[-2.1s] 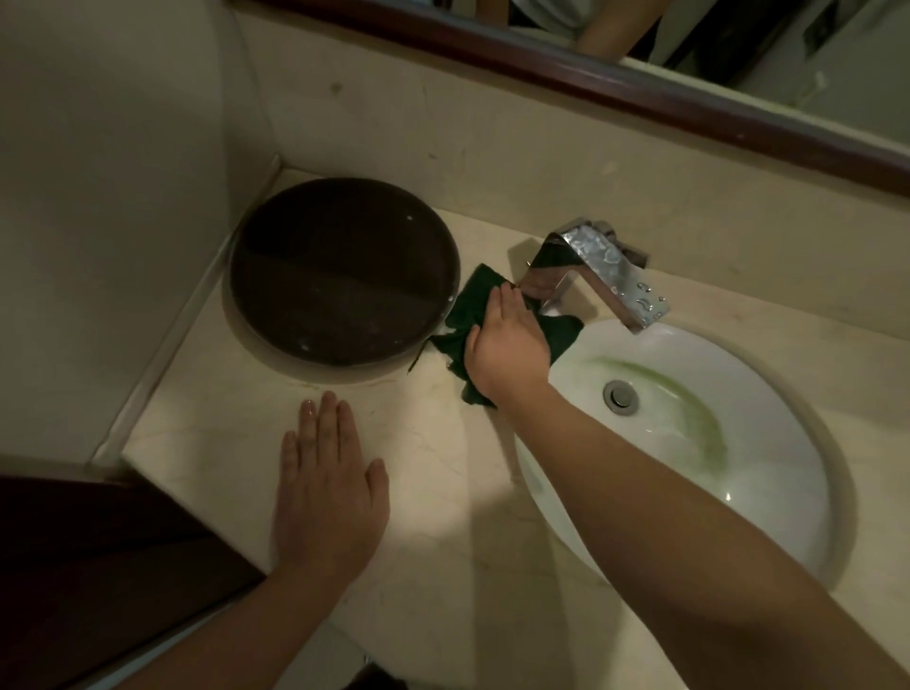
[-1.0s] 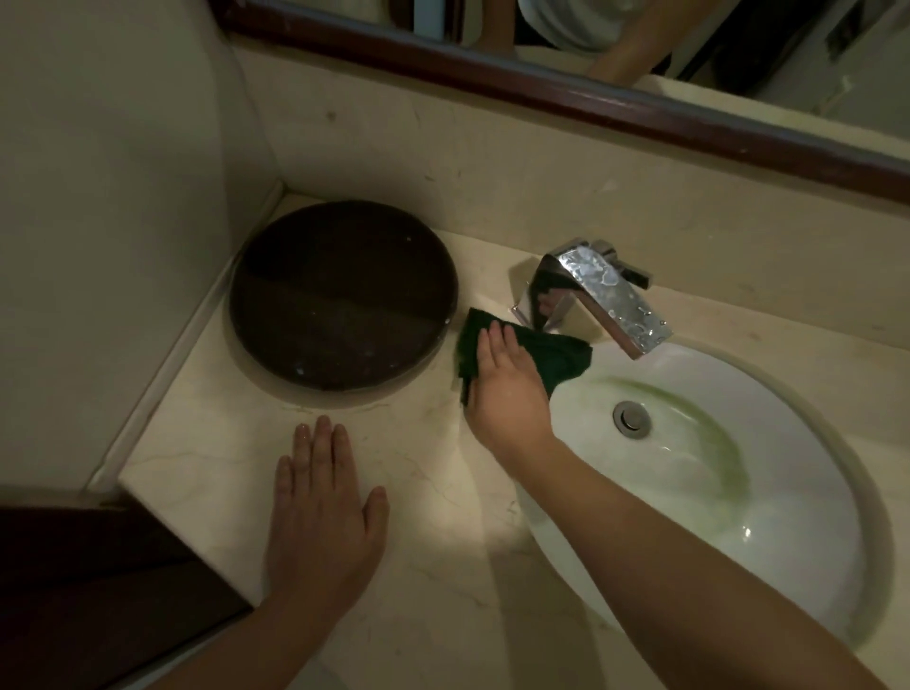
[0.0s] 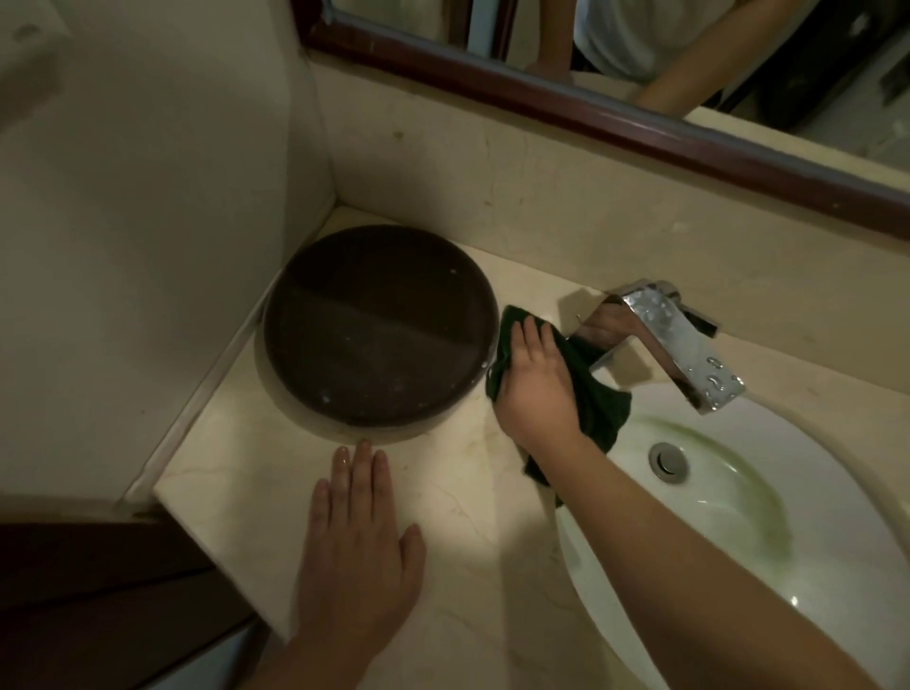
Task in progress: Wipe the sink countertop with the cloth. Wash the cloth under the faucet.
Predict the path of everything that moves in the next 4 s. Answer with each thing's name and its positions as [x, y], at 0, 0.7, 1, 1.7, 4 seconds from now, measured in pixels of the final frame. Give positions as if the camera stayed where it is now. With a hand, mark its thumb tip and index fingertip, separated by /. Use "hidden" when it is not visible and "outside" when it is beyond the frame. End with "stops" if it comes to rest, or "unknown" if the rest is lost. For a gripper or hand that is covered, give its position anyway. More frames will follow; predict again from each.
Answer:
dark green cloth: [566, 391] [640, 486] [807, 508] [835, 586] [702, 430]
left hand: [407, 537]/[370, 471] [453, 524]/[409, 446] [814, 622]/[767, 463] [872, 540]/[849, 480] [660, 360]/[686, 377]
right hand: [507, 369]/[523, 317] [719, 436]/[671, 423] outside/[851, 433] [833, 575]/[783, 588] [718, 393]/[699, 402]

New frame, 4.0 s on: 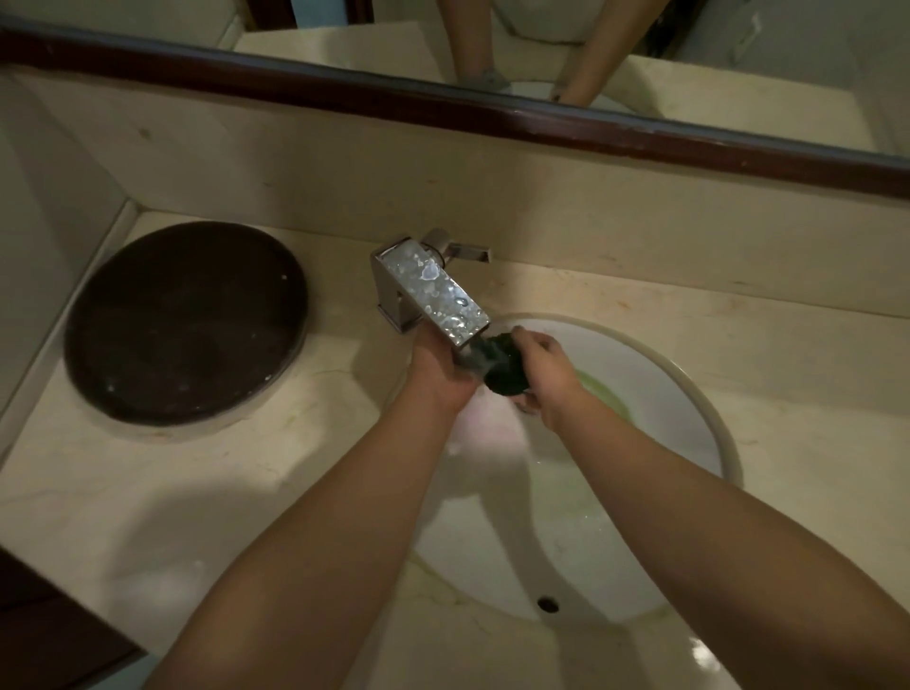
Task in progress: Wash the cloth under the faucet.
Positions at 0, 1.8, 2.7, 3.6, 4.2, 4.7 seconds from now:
dark green cloth: [500, 363] [489, 390] [471, 377] [479, 373] [497, 376] [511, 362]
left hand: [449, 306]/[464, 318] [447, 325]/[465, 328] [444, 319]/[462, 319] [443, 316]/[463, 324] [469, 335]/[477, 336] [471, 345]/[474, 334]
right hand: [513, 326]/[509, 336] [505, 358]/[489, 374] [483, 366]/[478, 370] [483, 353]/[478, 356] [511, 356]/[491, 355] [547, 343]/[543, 332]

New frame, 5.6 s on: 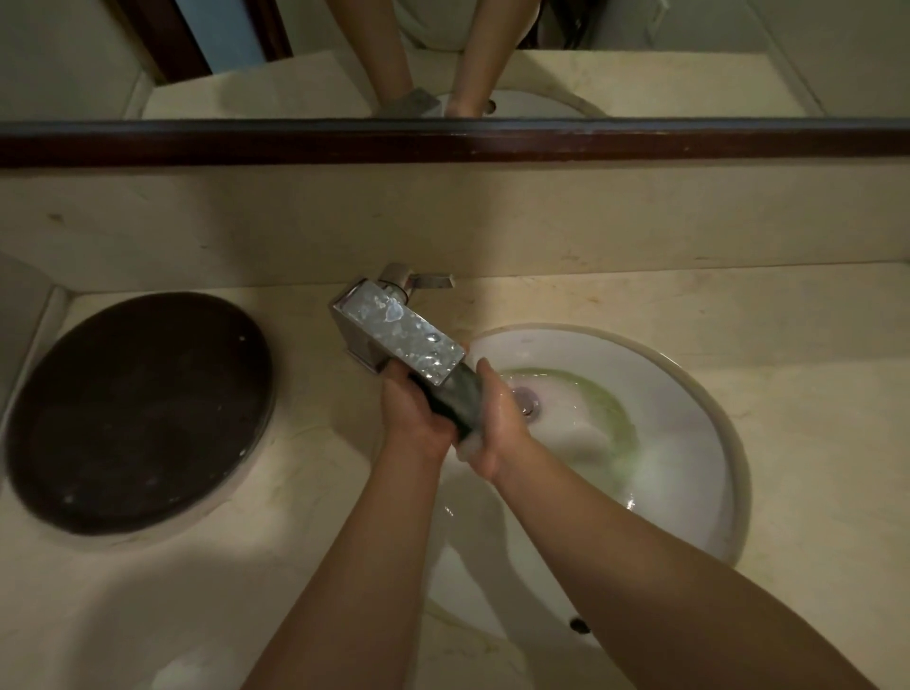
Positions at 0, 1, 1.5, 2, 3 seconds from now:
left hand: [416, 342]/[447, 348] [449, 368]/[453, 361] [421, 339]/[446, 344] [416, 349]/[441, 354] [419, 352]/[447, 347]
right hand: [474, 363]/[443, 374] [487, 379]/[461, 388] [471, 357]/[444, 372] [471, 381]/[466, 387] [464, 351]/[443, 367]

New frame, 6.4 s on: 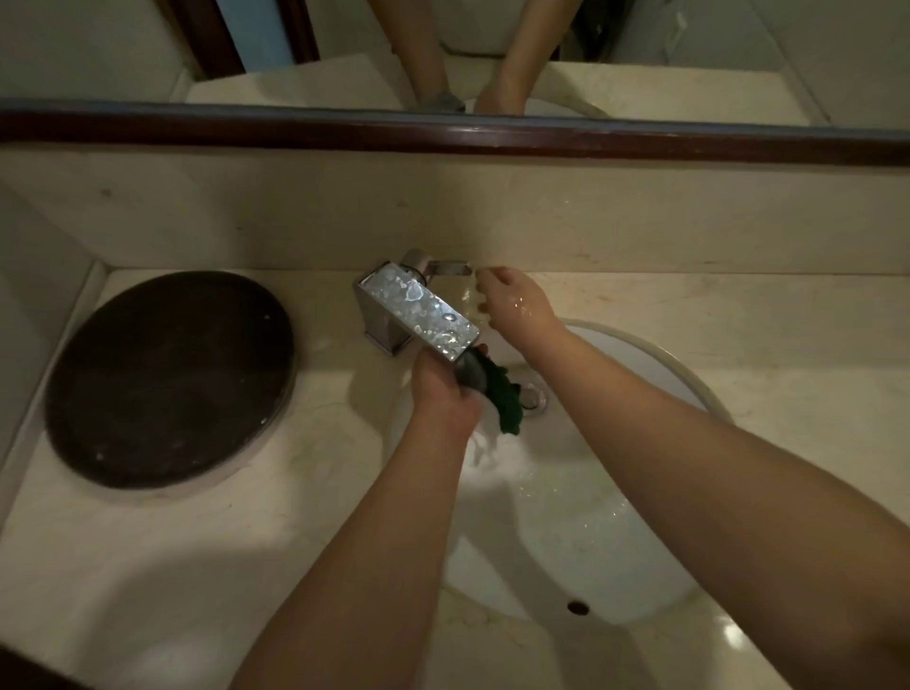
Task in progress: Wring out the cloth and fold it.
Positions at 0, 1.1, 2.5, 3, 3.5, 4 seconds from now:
dark green cloth: [493, 387] [629, 442] [707, 390] [664, 380] [651, 384] outside
left hand: [447, 328]/[464, 336] [603, 344]/[607, 344] [634, 356]/[655, 322] [656, 414]/[657, 425] [646, 434]/[647, 380] outside
right hand: [480, 270]/[475, 279] [649, 377]/[572, 461] [691, 360]/[720, 431] [678, 344]/[667, 349] [652, 410]/[622, 355] [900, 395]/outside

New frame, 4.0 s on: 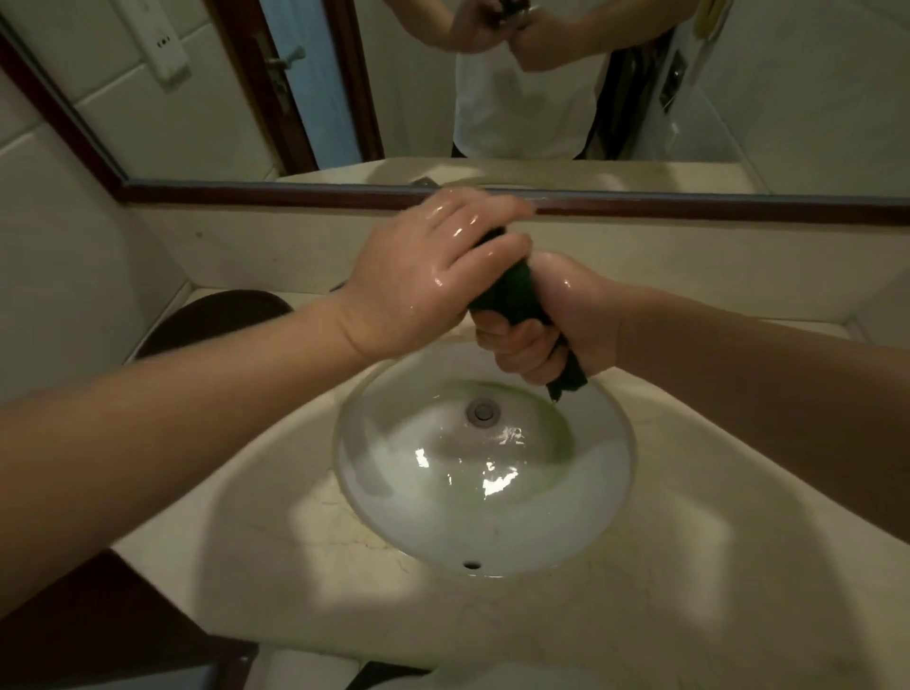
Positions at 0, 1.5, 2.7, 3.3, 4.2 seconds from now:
dark green cloth: [512, 294] [432, 255] [345, 392] [309, 386] [269, 345]
left hand: [502, 244]/[514, 225] [427, 281]/[420, 280] [321, 370]/[316, 373] [312, 368]/[328, 350] [270, 272]/[262, 286]
right hand: [480, 287]/[501, 321] [434, 215]/[433, 274] [376, 353]/[374, 364] [341, 354]/[330, 342] [274, 310]/[283, 280]

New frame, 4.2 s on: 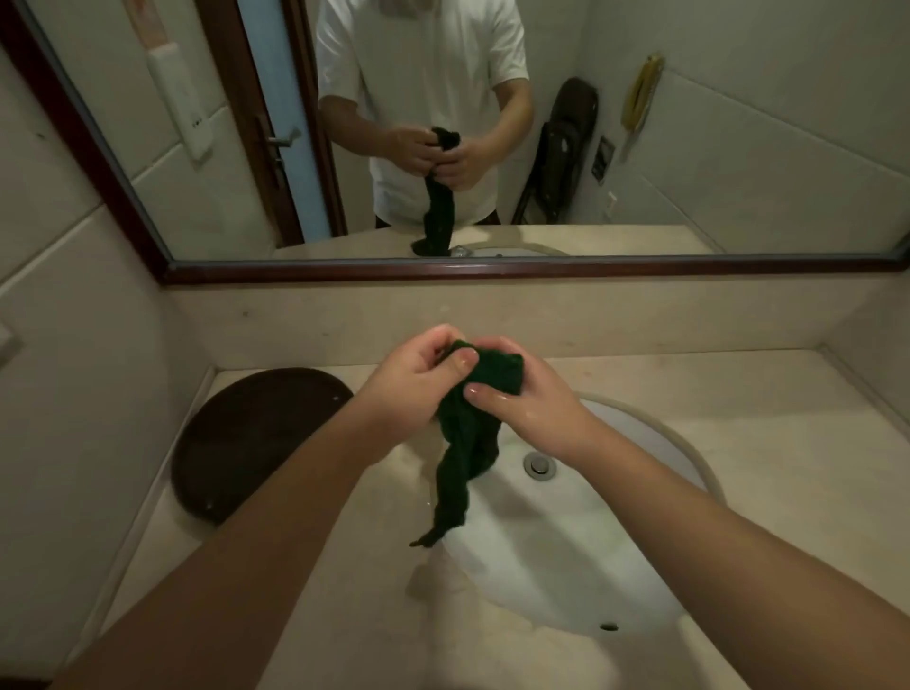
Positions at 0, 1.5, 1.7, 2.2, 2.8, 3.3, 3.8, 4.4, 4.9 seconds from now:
dark green cloth: [469, 424] [485, 447] [483, 449] [487, 416] [502, 443] [481, 410] [431, 396] [402, 395] [351, 344]
left hand: [470, 350]/[474, 365] [437, 297]/[446, 308] [477, 300]/[493, 311] [468, 321]/[495, 321] [491, 379]/[495, 312] [466, 339]/[475, 293] [365, 300]/[392, 274] [336, 289]/[361, 273] [240, 250]/[260, 230]
right hand: [463, 387]/[460, 356] [563, 360]/[542, 345] [533, 363]/[490, 326] [510, 323]/[520, 336] [493, 327]/[516, 342] [482, 320]/[509, 332] [529, 300]/[517, 285] [468, 311]/[466, 290] [427, 238]/[427, 234]

